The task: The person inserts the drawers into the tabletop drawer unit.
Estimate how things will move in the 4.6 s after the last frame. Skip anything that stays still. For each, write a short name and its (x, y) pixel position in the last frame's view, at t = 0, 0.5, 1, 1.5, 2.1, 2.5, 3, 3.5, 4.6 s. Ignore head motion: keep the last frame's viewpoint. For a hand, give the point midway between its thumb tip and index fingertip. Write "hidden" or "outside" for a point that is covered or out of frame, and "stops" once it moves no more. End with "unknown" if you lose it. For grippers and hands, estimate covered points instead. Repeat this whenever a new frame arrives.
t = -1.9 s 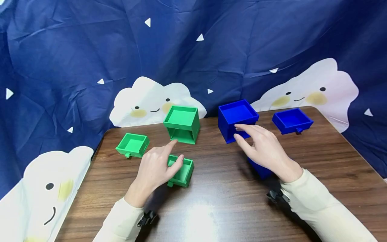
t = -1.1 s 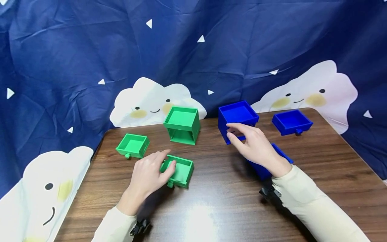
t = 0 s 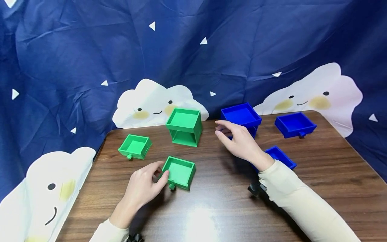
left hand: (171, 167) (168, 171) (167, 174) (166, 180) (170, 184) (174, 186) (178, 192) (179, 190) (179, 179)
right hand: (220, 128) (214, 127) (208, 125) (205, 121) (201, 118) stops

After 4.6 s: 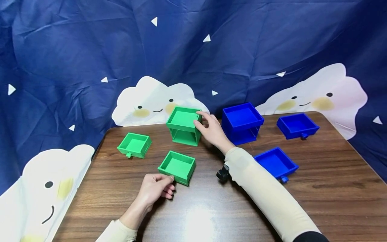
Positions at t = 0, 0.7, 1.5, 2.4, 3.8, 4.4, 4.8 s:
small green drawer with knob: (177, 167) (177, 163) (177, 159) (178, 151) (180, 147) (180, 146) (181, 144)
left hand: (180, 179) (179, 175) (180, 170) (182, 162) (184, 158) (186, 157) (186, 155)

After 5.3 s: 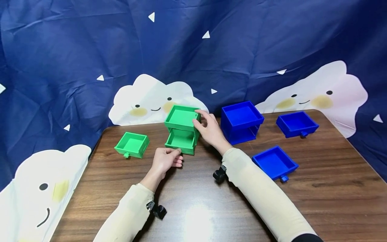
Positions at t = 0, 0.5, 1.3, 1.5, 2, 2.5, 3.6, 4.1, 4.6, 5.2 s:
left hand: (186, 151) (187, 149) (188, 144) (189, 143) (189, 141) (186, 143) (174, 151) (171, 153) (164, 155) (158, 155)

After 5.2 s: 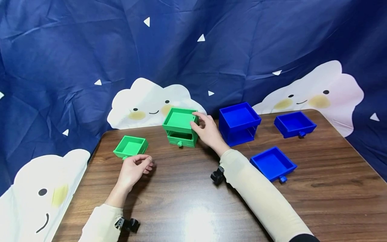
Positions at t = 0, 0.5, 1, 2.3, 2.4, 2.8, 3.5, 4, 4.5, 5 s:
left hand: (156, 158) (151, 160) (142, 162) (128, 159) (129, 159) (130, 158) (132, 160) (132, 161) (132, 158) (132, 157)

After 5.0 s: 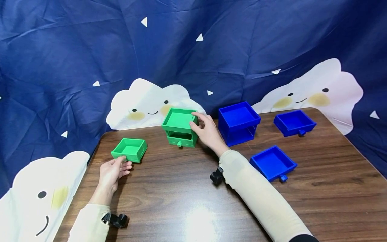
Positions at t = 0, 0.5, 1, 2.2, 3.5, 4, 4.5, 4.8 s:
small green drawer with knob: (129, 150) (129, 151) (133, 151) (139, 151) (148, 151) (151, 151) stops
left hand: (132, 157) (131, 159) (134, 159) (140, 160) (149, 160) (152, 160) stops

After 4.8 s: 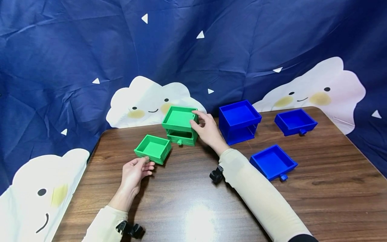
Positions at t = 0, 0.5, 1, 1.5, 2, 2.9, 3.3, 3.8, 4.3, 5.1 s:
small green drawer with knob: (153, 149) (154, 149) (156, 149) (158, 148) (161, 148) (164, 147) (168, 145) (170, 143) (173, 142) (175, 139)
left hand: (154, 158) (155, 158) (157, 158) (159, 157) (162, 157) (166, 156) (170, 155) (173, 152) (175, 150) (180, 147)

